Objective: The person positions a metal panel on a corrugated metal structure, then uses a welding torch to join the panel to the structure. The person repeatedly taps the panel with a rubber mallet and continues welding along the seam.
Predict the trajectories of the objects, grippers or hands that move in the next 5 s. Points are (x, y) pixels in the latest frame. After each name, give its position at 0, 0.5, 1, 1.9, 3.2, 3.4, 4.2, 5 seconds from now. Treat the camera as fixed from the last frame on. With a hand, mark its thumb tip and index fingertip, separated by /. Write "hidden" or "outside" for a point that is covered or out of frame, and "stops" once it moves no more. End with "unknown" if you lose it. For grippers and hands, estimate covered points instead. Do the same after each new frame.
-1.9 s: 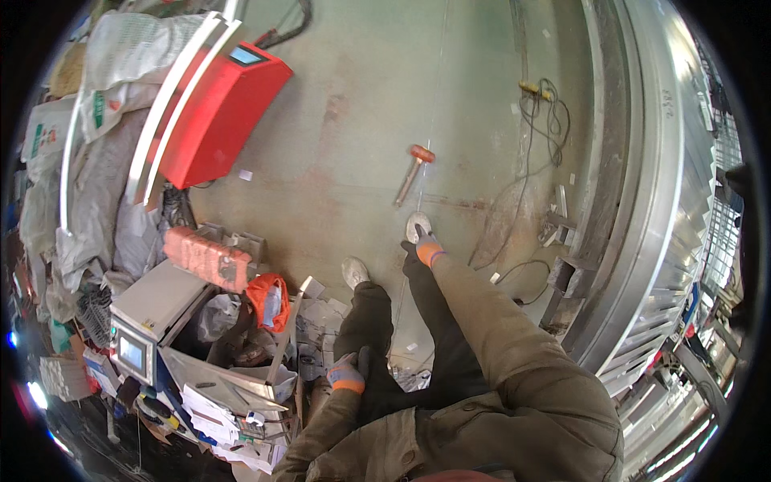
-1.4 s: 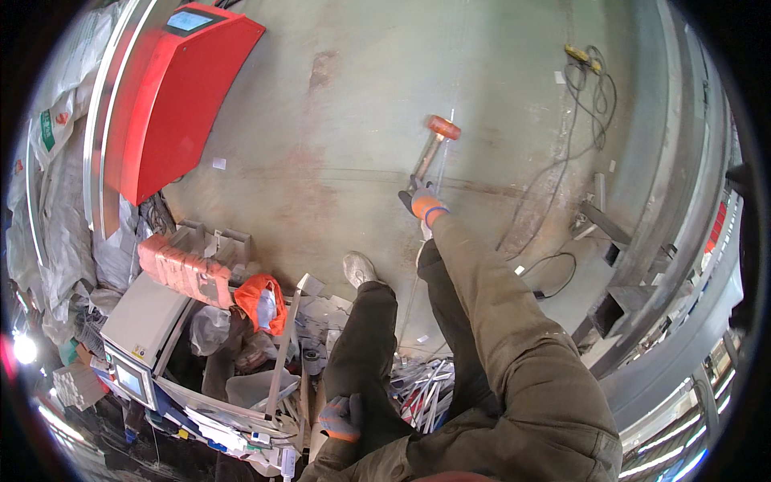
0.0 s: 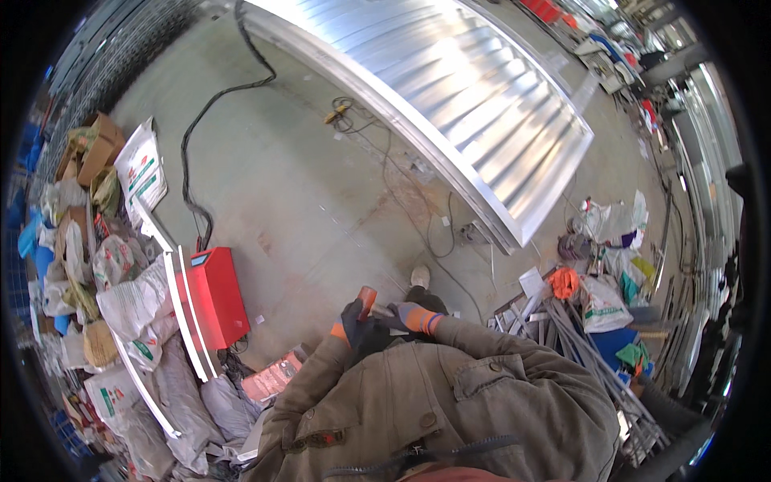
orange rubber mallet: (372, 305) (488, 291) (578, 328) (616, 238) hidden hidden (600, 61) (546, 15)
left hand: (371, 314)/(368, 302) (457, 262)/(442, 250) (557, 208)/(550, 195) (609, 151)/(601, 140) (623, 89)/(615, 85) (619, 81)/(611, 78) (592, 58)/(585, 56) (541, 36)/(540, 42)
right hand: (380, 324)/(391, 317) (483, 303)/(484, 297) (549, 334)/(548, 339) (600, 246)/(597, 251) (639, 157)/(638, 164) (638, 144)/(638, 150) (599, 67)/(600, 71) (563, 22)/(566, 28)

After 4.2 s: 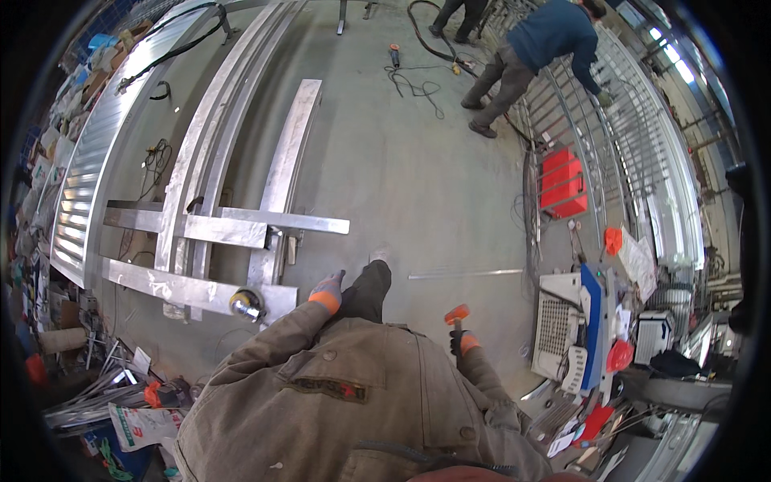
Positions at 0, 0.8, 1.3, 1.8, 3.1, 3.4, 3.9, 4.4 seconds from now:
orange rubber mallet: (458, 321) (428, 163) (409, 91) (365, 63) (243, 59) (241, 60) (242, 60) (249, 56)
left hand: (352, 289)/(342, 272) (334, 185)/(328, 196) (336, 194)/(338, 207) (281, 160)/(284, 170) (222, 175)/(224, 187) (171, 181)/(170, 195) (126, 162)/(117, 177) (106, 172)/(98, 178)
right hand: (452, 327)/(447, 335) (474, 196)/(476, 211) (406, 92)/(415, 102) (368, 71)/(375, 72) (249, 56)/(257, 57) (245, 56)/(253, 58) (244, 58)/(254, 61) (245, 56)/(259, 57)

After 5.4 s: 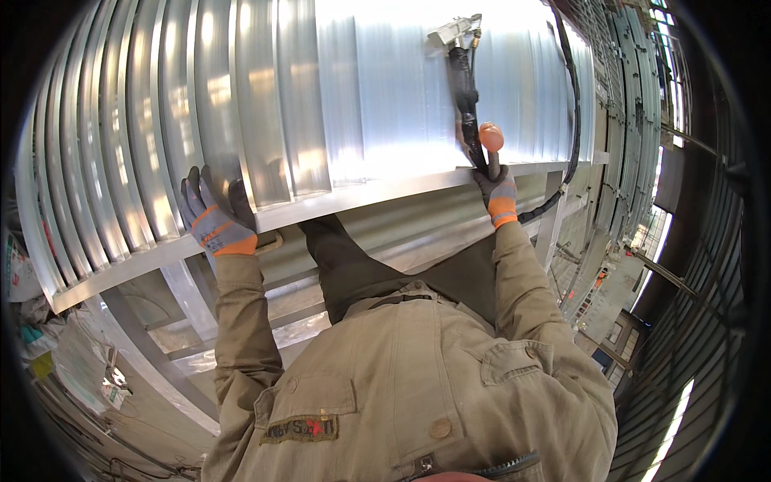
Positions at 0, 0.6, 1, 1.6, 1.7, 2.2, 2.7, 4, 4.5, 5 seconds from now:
orange rubber mallet: (492, 147) (510, 135) (513, 132) (464, 77) (472, 69) (459, 69) (446, 78) (443, 101) (461, 69) (449, 95)
left hand: (236, 179)/(206, 168) (237, 179)/(210, 166) (234, 183)/(207, 167) (309, 133)/(331, 105) (326, 118)/(350, 106) (343, 110)/(351, 112) (344, 111)/(351, 108) (352, 110)/(355, 106) (348, 115)/(352, 114) (341, 113)/(351, 114)
right hand: (475, 174)/(491, 171) (507, 160)/(519, 162) (510, 157)/(520, 159) (443, 156)/(440, 148) (443, 159)/(435, 149) (441, 162)/(421, 146) (437, 170)/(415, 154) (427, 179)/(407, 167) (434, 163)/(413, 150) (427, 178)/(411, 165)

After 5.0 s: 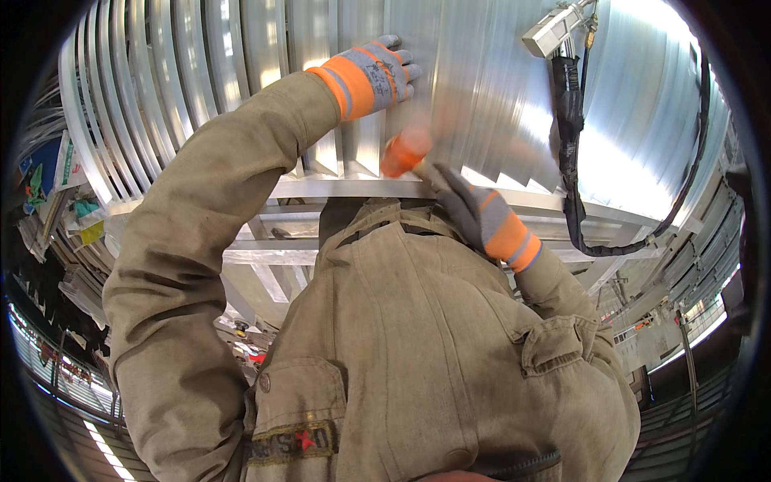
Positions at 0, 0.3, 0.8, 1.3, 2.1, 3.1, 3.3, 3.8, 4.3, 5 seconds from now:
orange rubber mallet: (420, 165) (412, 179) (487, 158) (484, 165) (585, 132) (641, 38) stops
handheld welding torch with black cable: (559, 41) (559, 41) (559, 41) (559, 41) (559, 41) (560, 37) (561, 36) (675, 132) (511, 164) (479, 145)
left hand: (377, 89)/(393, 90) (373, 86)/(392, 87) (418, 80)/(438, 78) (418, 81)/(432, 83) (424, 82)/(435, 84) (418, 87)/(438, 85) (422, 87)/(441, 85) (422, 86)/(440, 87) (423, 85)/(437, 83) (425, 88)/(446, 85)
right hand: (444, 197)/(442, 170) (441, 206)/(438, 178) (494, 201)/(490, 173) (490, 204)/(489, 174) (559, 163)/(563, 155) (547, 81)/(575, 50) (551, 72)/(577, 42) (645, 170)/(649, 133) (522, 204)/(507, 170) (484, 177)/(468, 156)

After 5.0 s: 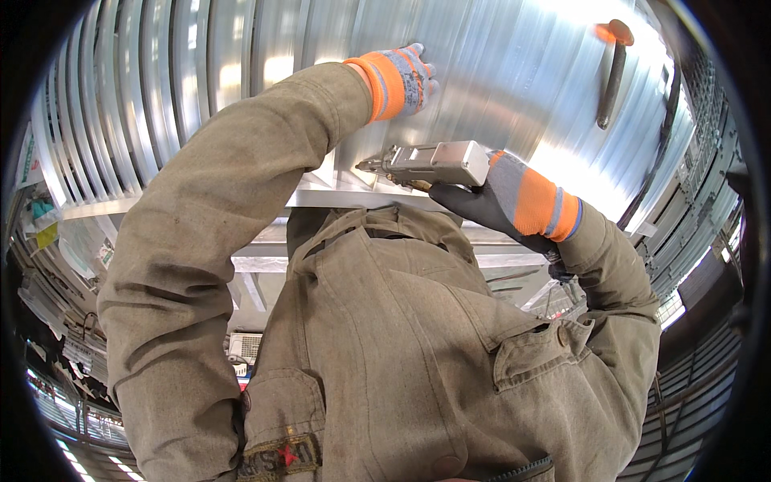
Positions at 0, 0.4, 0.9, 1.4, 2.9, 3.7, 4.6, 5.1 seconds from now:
handheld welding torch with black cable: (438, 166) (409, 166) (395, 164) (390, 166) (403, 171) (418, 177) (311, 166) (309, 165)
left hand: (385, 98)/(406, 96) (384, 99)/(399, 98) (385, 100)/(400, 98) (385, 101)/(402, 99) (378, 105)/(408, 95) (387, 91)/(406, 85) (148, 145)/(133, 150) (150, 144)/(133, 151)
right hand: (439, 194)/(425, 172) (417, 194)/(411, 178) (401, 193)/(395, 176) (399, 190)/(384, 176) (420, 198)/(396, 185) (434, 200)/(411, 188) (344, 188)/(329, 166) (339, 187)/(325, 168)

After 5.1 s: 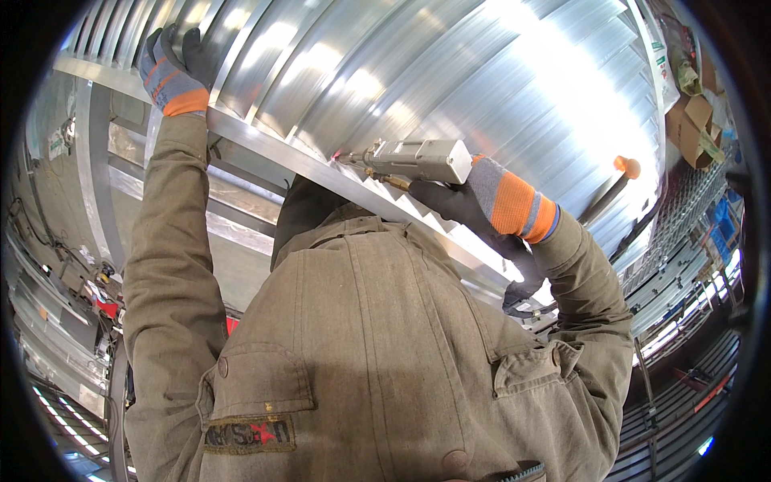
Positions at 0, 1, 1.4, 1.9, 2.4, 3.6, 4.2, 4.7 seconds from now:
handheld welding torch with black cable: (418, 161) (418, 163) (425, 167) (433, 174) (442, 181) (519, 236) (534, 251) (531, 262)
left hand: (200, 29)/(177, 25) (199, 28)/(177, 25) (202, 29)/(175, 24) (202, 28)/(175, 24) (202, 26)/(175, 23) (466, 148)/(482, 151) (457, 158)/(465, 159) (463, 155)/(461, 155)
right hand: (414, 192)/(397, 166) (412, 193)/(389, 167) (420, 198)/(401, 170) (428, 205)/(408, 181) (437, 211)/(418, 185) (514, 258)/(502, 234) (532, 273)/(524, 250) (526, 284)/(520, 261)

